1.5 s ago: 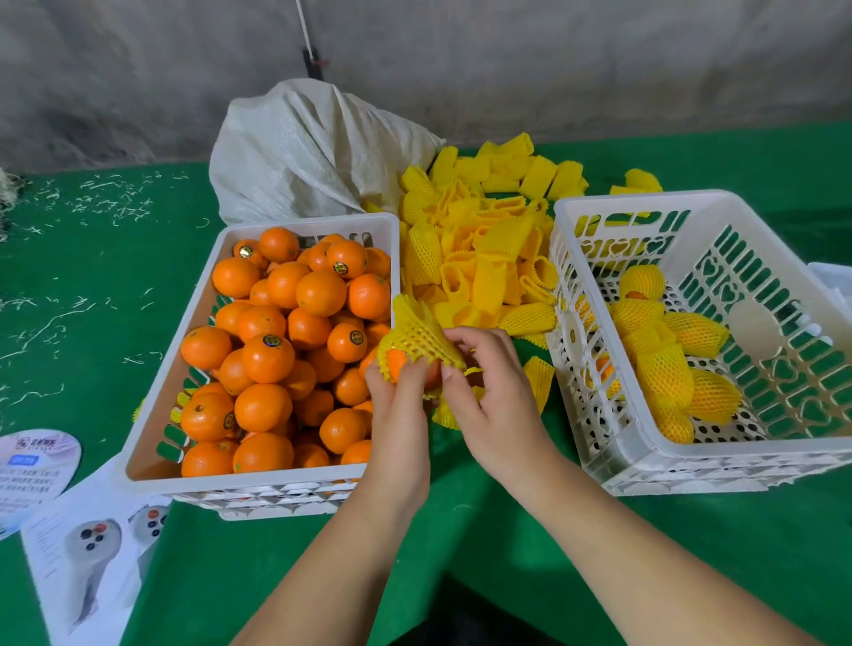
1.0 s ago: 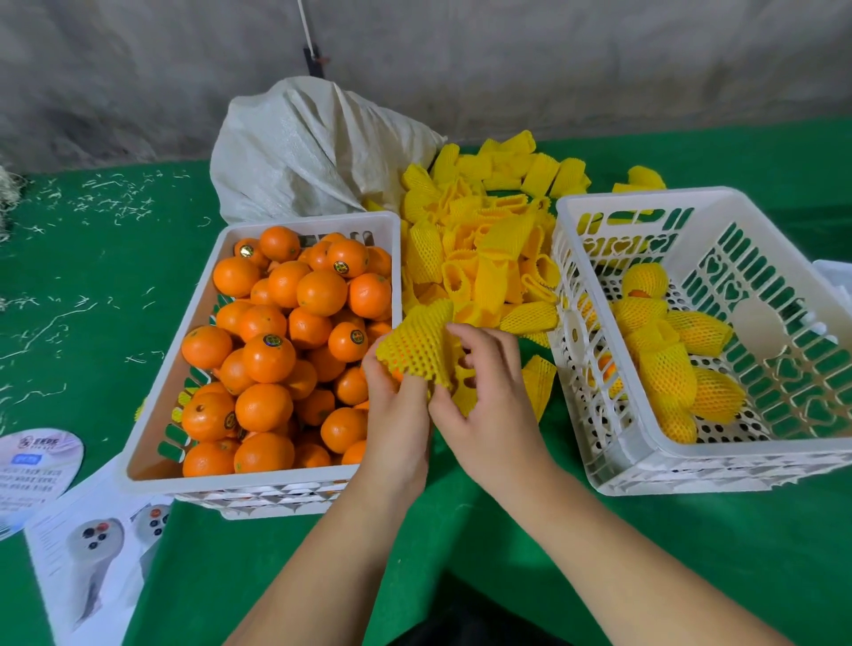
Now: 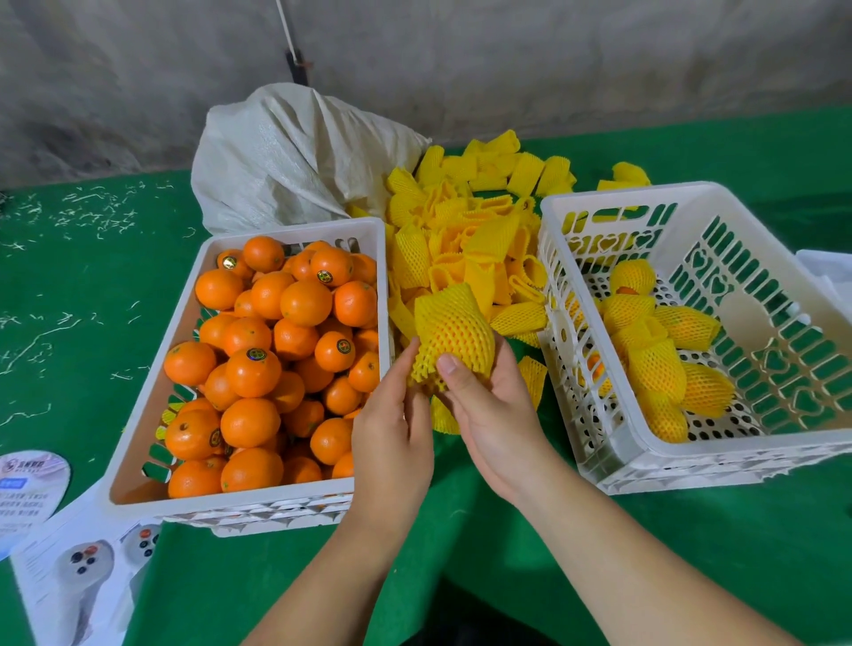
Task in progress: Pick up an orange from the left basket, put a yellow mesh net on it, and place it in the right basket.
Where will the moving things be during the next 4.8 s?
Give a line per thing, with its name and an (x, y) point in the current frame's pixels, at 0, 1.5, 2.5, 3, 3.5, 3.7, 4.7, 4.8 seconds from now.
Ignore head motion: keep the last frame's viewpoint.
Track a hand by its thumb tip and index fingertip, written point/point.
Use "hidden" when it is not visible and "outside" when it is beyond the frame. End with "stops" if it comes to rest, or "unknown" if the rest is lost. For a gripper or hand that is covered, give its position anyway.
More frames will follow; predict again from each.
yellow mesh net: (454, 334) (591, 282) stops
orange: (333, 440) hidden (382, 367) (402, 372) (427, 406) (419, 390) (399, 380) (397, 382)
yellow mesh net: hidden (503, 387) (451, 380) (447, 380) (437, 360) (446, 355) (415, 344) (412, 348)
left hand: (414, 385)/(409, 333) (353, 430)/(348, 412) (383, 366)/(367, 345) (430, 381)/(398, 345) (448, 429)/(443, 381) (438, 405)/(430, 371) (433, 383)/(396, 362) (427, 384)/(397, 364)
right hand: (433, 360)/(457, 315) (536, 356)/(551, 304) (475, 368)/(489, 351) (441, 392)/(432, 344) (439, 361)/(451, 354) (449, 357)/(448, 346) (432, 382)/(426, 370) (424, 388)/(421, 365)

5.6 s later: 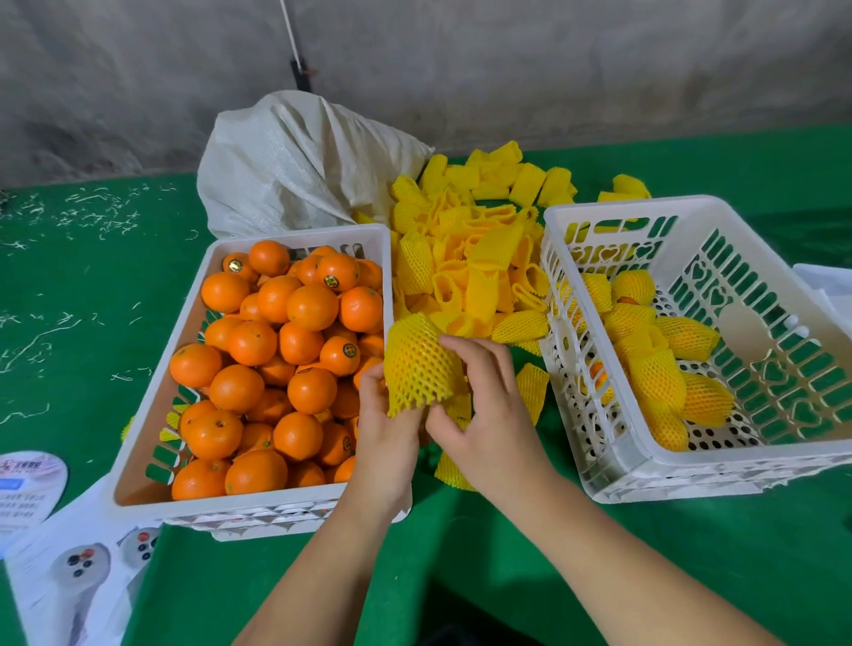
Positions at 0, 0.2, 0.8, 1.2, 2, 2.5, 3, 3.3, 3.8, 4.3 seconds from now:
orange: (417, 374) (408, 378) (481, 362) (662, 331) hidden hidden hidden hidden hidden hidden
yellow mesh net: (419, 362) (409, 366) (480, 356) (663, 324) (668, 291) stops
orange: (311, 389) (311, 389) (311, 389) (311, 389) (354, 369) (403, 380) (435, 408) (417, 382) (412, 370) (406, 359)
yellow mesh net: (531, 390) (531, 390) (531, 390) (531, 390) (522, 390) (469, 359) (440, 339) (436, 334) (425, 348) (409, 348)
left hand: (435, 393)/(407, 363) (431, 384)/(403, 350) (481, 438)/(435, 348) (371, 442)/(377, 403) (378, 378)/(349, 344) (437, 384)/(403, 346) (455, 425)/(452, 366) (444, 382)/(412, 347) (431, 390)/(408, 350) (417, 386)/(385, 356)
right hand: (438, 401)/(442, 340) (458, 378)/(443, 341) (451, 385)/(491, 325) (639, 351)/(694, 302) (521, 445)/(518, 425) (478, 364)/(474, 343) (449, 356)/(455, 348) (458, 358)/(460, 348) (444, 384)/(437, 342) (451, 385)/(438, 359)

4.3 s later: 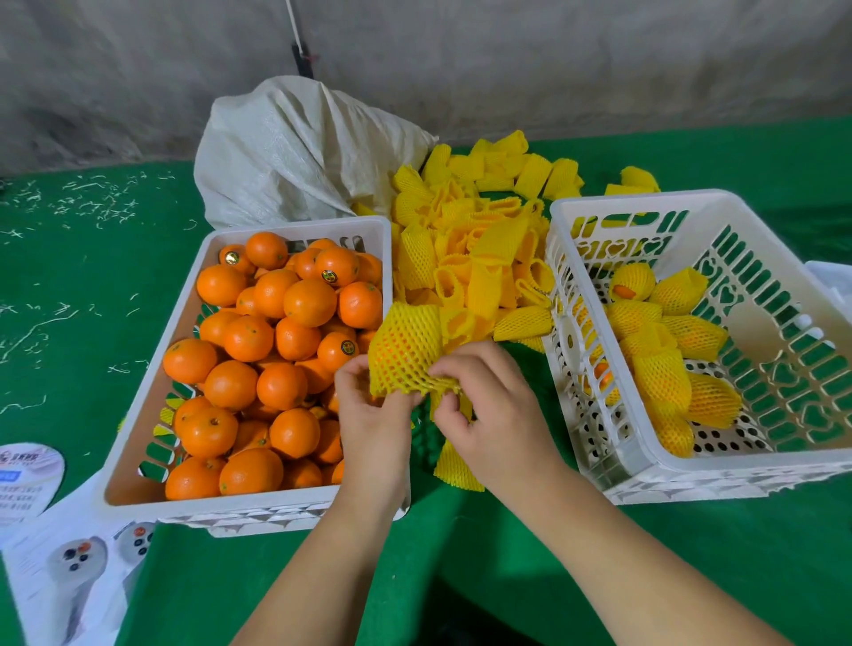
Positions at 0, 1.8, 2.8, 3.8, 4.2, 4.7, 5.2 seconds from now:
yellow mesh net: (407, 349) (600, 282) stops
orange: hidden hidden (409, 402) (370, 365) (393, 348) (414, 349) (417, 341)
yellow mesh net: (458, 465) (458, 465) (466, 442) (407, 339) (419, 318) (422, 329) (414, 321)
left hand: (416, 387)/(383, 356) (367, 445)/(370, 413) (445, 409)/(411, 366) (398, 348)/(362, 331) (412, 351)/(398, 331) (420, 367)/(394, 320) (422, 367)/(405, 341)
right hand: (451, 388)/(438, 361) (496, 430)/(493, 372) (477, 444)/(482, 446) (429, 382)/(424, 368) (456, 363)/(439, 351) (452, 373)/(435, 332) (445, 362)/(438, 330)

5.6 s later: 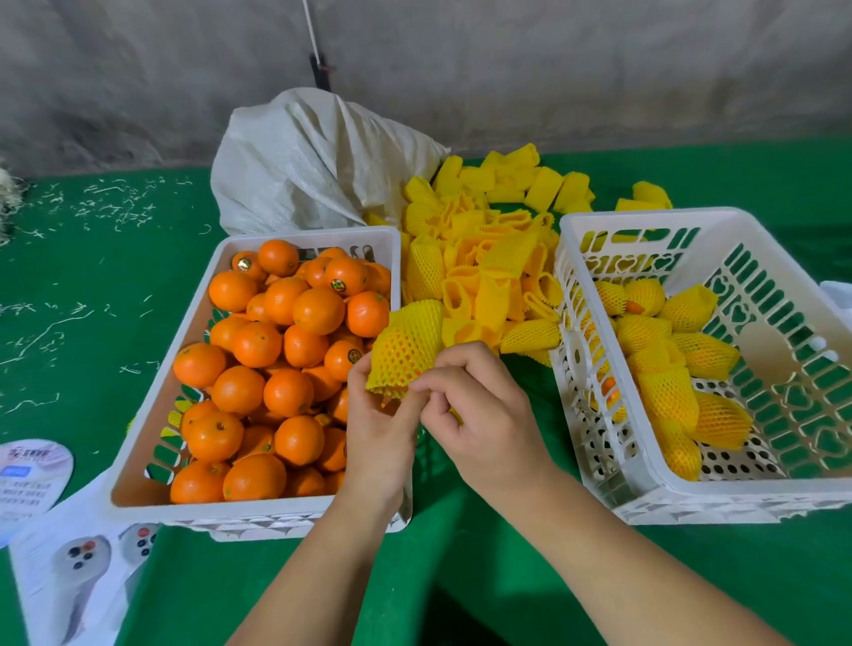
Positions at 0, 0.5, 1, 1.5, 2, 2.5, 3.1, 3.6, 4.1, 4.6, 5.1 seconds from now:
orange: (399, 366) (417, 362) (394, 369) (556, 340) hidden hidden hidden hidden hidden hidden hidden
yellow mesh net: (405, 346) (419, 352) (400, 355) (559, 330) (739, 382) stops
orange with sticker: (343, 360) (343, 360) (343, 360) (343, 360) (346, 364) (367, 365) (405, 367) (435, 386) (419, 384) (385, 389) (403, 387)
yellow mesh net: hidden hidden hidden hidden hidden hidden (458, 344) (442, 350) (434, 345) (395, 362) (405, 359)
left hand: (429, 380)/(396, 352) (434, 390)/(395, 334) (415, 372)/(392, 358) (416, 381)/(404, 339) (342, 385)/(340, 336) (390, 353)/(363, 336) (431, 376)/(409, 338) (462, 399)/(437, 353) (453, 393)/(395, 331) (406, 378)/(382, 368) (414, 380)/(418, 357)
right hand: (445, 376)/(425, 372) (450, 393)/(441, 329) (419, 415)/(417, 382) (527, 352)/(574, 299) (589, 366)/(639, 309) (472, 339)/(478, 345) (467, 325)/(467, 329) (449, 345)/(445, 331) (458, 354)/(446, 351) (421, 405)/(413, 376) (453, 370)/(443, 358)

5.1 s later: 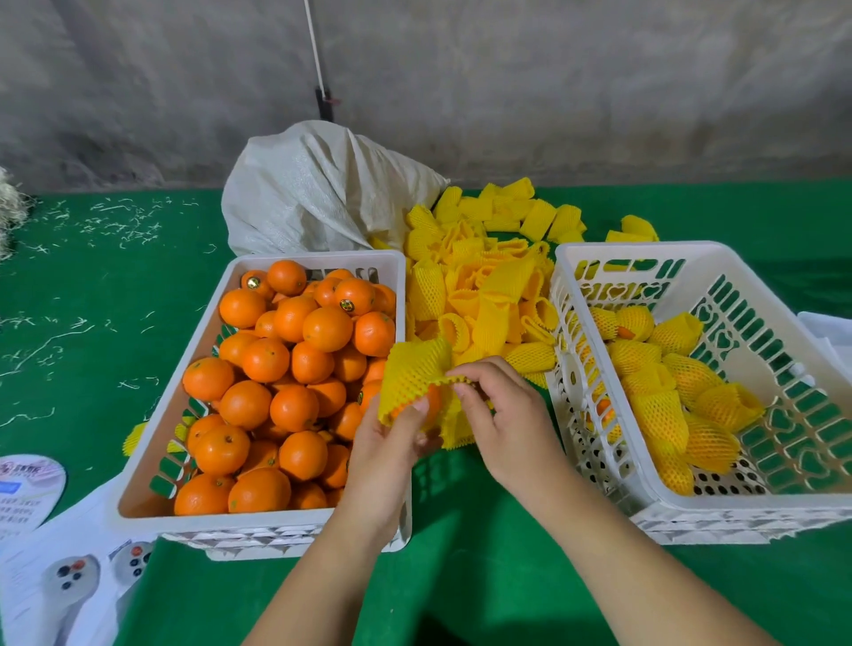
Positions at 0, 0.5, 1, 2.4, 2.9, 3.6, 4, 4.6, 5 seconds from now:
orange with sticker: (413, 401) (417, 390) (460, 395) hidden hidden hidden hidden hidden hidden
yellow mesh net: (415, 374) (420, 378) (459, 387) hidden hidden hidden hidden hidden hidden
orange: (381, 396) (381, 396) (381, 396) (381, 396) (377, 404) (398, 399) (415, 436) (399, 408) (419, 414)
yellow mesh net: hidden hidden hidden (474, 361) (439, 356) (437, 384) (455, 367) (420, 370) (430, 366)
left hand: (423, 394)/(426, 373) (424, 394)/(429, 364) (471, 423)/(426, 359) (395, 466)/(385, 414) (388, 428)/(370, 389) (396, 397)/(411, 392) (429, 445)/(434, 398) (417, 399)/(376, 387) (448, 434)/(418, 379)
right hand: (461, 385)/(451, 373) (467, 405)/(459, 388) (430, 403)/(444, 356) (474, 413)/(462, 389) (443, 389)/(443, 375) (438, 402)/(426, 377) (461, 382)/(467, 372) (442, 399)/(439, 387) (440, 377)/(440, 374)

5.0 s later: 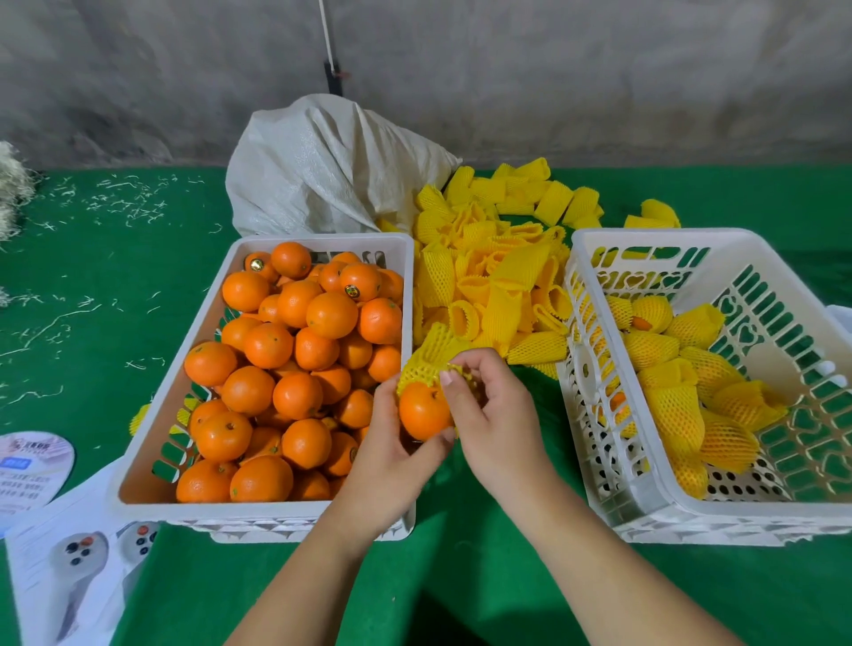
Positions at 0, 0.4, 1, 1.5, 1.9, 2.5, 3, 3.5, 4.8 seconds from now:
orange: (425, 409) (410, 402) (402, 403) (427, 383) (416, 387) (409, 383) (477, 370) hidden hidden
yellow mesh net: (437, 358) (426, 370) (403, 368) (428, 354) (425, 369) (413, 368) (477, 358) (708, 323) (708, 323)
left hand: (454, 430)/(424, 371) (425, 401)/(411, 385) (421, 394)/(424, 385) (450, 400)/(433, 359) (438, 400)/(406, 376) (415, 385)/(390, 352) (441, 398)/(423, 342) (368, 465)/(373, 433) (439, 432)/(426, 386)
right hand: (447, 371)/(447, 368) (433, 402)/(435, 388) (459, 404)/(452, 387) (473, 390)/(471, 374) (463, 406)/(453, 389) (450, 410)/(447, 385) (437, 391)/(471, 334) (619, 337)/(692, 333) (448, 392)/(452, 388)

